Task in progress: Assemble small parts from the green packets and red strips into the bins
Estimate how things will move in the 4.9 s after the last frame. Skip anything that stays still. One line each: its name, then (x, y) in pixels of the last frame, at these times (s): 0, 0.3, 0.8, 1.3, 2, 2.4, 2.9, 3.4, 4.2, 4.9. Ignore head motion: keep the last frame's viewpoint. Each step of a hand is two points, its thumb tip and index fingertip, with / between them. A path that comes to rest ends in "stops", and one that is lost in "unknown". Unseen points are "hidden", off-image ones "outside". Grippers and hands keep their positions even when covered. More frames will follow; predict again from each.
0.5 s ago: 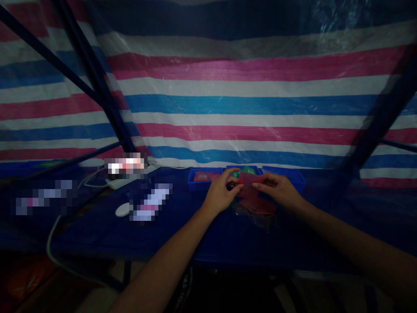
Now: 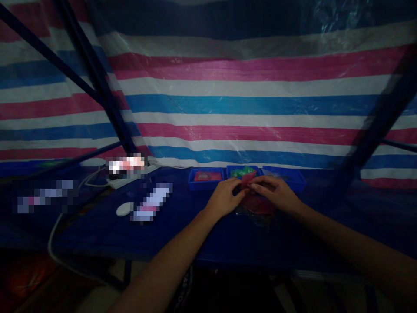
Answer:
left hand: (250, 192)/(248, 190) (245, 184)/(247, 185) (250, 197)/(253, 189) (250, 196)/(250, 191) (251, 196)/(250, 193) (251, 196)/(250, 193) (253, 197)/(249, 194) (251, 196)/(248, 197) (258, 201)/(254, 187) (248, 187)/(248, 177)
right hand: (253, 189)/(250, 186) (257, 182)/(259, 171) (254, 188)/(253, 186) (256, 184)/(257, 183) (256, 184)/(257, 183) (255, 185)/(257, 185) (255, 184)/(257, 184) stops

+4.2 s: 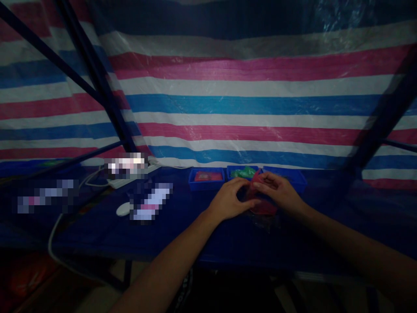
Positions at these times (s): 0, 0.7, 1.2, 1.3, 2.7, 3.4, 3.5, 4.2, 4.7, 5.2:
packet of red strips: (255, 185) (246, 177) (247, 182) (247, 182) (215, 175) (213, 178) (213, 177) (208, 176) stops
clear packet of small metal parts: hidden hidden hidden hidden (241, 209) (240, 204) (242, 200) (248, 188) stops
left hand: (259, 201)/(255, 188) (249, 187)/(248, 177) (248, 187)/(250, 182) (247, 186)/(249, 180) (219, 173)/(219, 175) (221, 176)/(219, 176) (223, 175)/(222, 174) (247, 189)/(248, 188) (247, 191)/(249, 189) (245, 184)/(246, 187)
right hand: (256, 185)/(258, 183) (254, 189)/(255, 183) (257, 182)/(257, 177) (257, 182)/(257, 177) (250, 225)/(238, 208) (249, 203)/(243, 203) (250, 199)/(245, 198) (253, 188)/(251, 184) (253, 190)/(252, 185) (253, 190)/(251, 180)

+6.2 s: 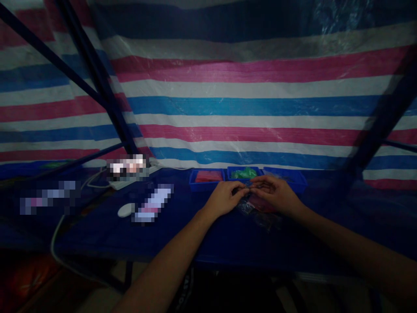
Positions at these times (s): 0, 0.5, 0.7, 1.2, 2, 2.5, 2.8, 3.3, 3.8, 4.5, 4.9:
clear packet of small metal parts: (250, 188) (253, 193) (253, 194) (251, 191) (249, 190) (250, 189) (252, 191) (254, 193) (252, 189) (268, 173) (275, 178)
clear packet of small metal parts: (246, 207) (246, 207) (246, 207) (246, 207) (246, 207) (246, 207) (246, 207) (246, 207) (246, 207) (244, 202) (240, 199)
left hand: (249, 190)/(250, 194) (254, 195)/(252, 197) (254, 199)/(254, 201) (251, 193)/(252, 196) (248, 191)/(248, 192) (250, 192)/(251, 192) (251, 196)/(253, 195) (253, 198)/(255, 197) (252, 193)/(253, 192) (255, 209)/(252, 194) (247, 203)/(251, 196)
right hand: (253, 191)/(251, 183) (253, 201)/(251, 187) (253, 204)/(249, 190) (253, 194)/(250, 185) (252, 193)/(249, 188) (253, 191)/(252, 186) (254, 194)/(253, 187) (256, 196)/(255, 189) (254, 192)/(251, 186) (272, 171)/(271, 167) (267, 178)/(267, 177)

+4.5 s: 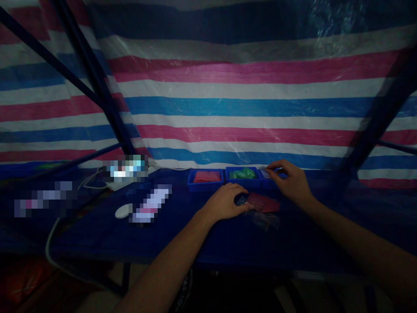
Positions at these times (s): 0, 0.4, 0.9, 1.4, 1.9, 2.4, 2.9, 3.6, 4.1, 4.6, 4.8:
clear packet of small metal parts: (266, 173) (273, 178) (272, 179) (275, 176) (275, 176) (275, 176) (275, 176) hidden hidden hidden hidden
clear packet of small metal parts: (242, 202) (239, 199) (237, 190) (244, 190) (247, 184) (247, 186) (248, 190) (248, 187) (275, 178) stops
left hand: (254, 209)/(251, 194) (246, 203)/(249, 196) (244, 193)/(247, 183) (247, 189)/(246, 180) (247, 189)/(247, 181) (248, 191)/(248, 183) (250, 192)/(250, 190) (245, 187)/(245, 178) (258, 217)/(261, 201) (248, 205)/(251, 199) (243, 201)/(249, 199)
right hand: (270, 171)/(269, 168) (265, 178)/(265, 177) (263, 179)/(264, 175) (249, 195)/(248, 188) (251, 189)/(252, 183) (252, 188)/(250, 186) (252, 188)/(250, 185) (254, 186)/(252, 183) (269, 176)/(270, 178) (257, 198)/(252, 192) (256, 211)/(249, 200)

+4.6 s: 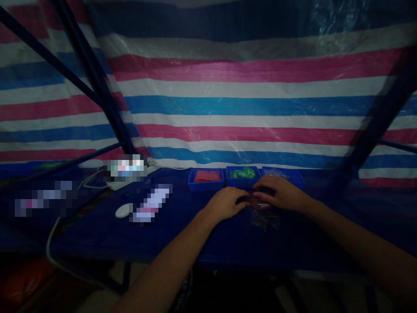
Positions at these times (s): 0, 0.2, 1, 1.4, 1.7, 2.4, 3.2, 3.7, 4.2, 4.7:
packet of red strips: (261, 201) (257, 199) (249, 188) (249, 185) (249, 185) (250, 187) (251, 185) (252, 184) (252, 183) (254, 178)
left hand: (248, 204)/(252, 198) (244, 200)/(250, 198) (246, 190)/(250, 185) (243, 184)/(245, 179) (241, 186)/(244, 180) (245, 195)/(248, 186) (242, 193)/(244, 179) (247, 189)/(249, 182) (245, 186)/(245, 183) (244, 186)/(243, 180)
right hand: (258, 197)/(253, 191) (257, 210)/(250, 199) (256, 187)/(250, 188) (258, 182)/(253, 182) (256, 184)/(252, 179) (254, 188)/(253, 188) (256, 191)/(252, 185) (255, 186)/(255, 177) (256, 184)/(256, 174) (257, 180)/(260, 176)

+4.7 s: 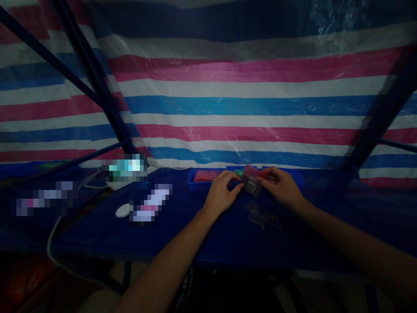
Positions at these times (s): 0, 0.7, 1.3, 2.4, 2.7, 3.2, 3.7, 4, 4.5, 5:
packet of red strips: (253, 178) (249, 183) (246, 182) (247, 181) (247, 181) (208, 169) (213, 175) (212, 175) (213, 177) (207, 176)
clear packet of small metal parts: (263, 217) (263, 217) (263, 217) (263, 217) (263, 217) (263, 217) (263, 217) (263, 217) (258, 211) (253, 207)
left hand: (244, 186)/(243, 180) (248, 188)/(248, 186) (248, 189)/(249, 185) (239, 179)/(236, 172) (247, 187)/(243, 176) (204, 166)/(208, 162) (213, 174)/(211, 171) (225, 188)/(221, 175) (225, 184)/(221, 177) (232, 198)/(227, 195)
right hand: (257, 180)/(260, 176) (255, 186)/(255, 176) (254, 188)/(251, 185) (257, 180)/(259, 178) (256, 180)/(259, 179) (257, 179)/(257, 180) (254, 186)/(254, 185) (251, 191)/(251, 189) (248, 213)/(238, 196) (262, 218)/(249, 202)

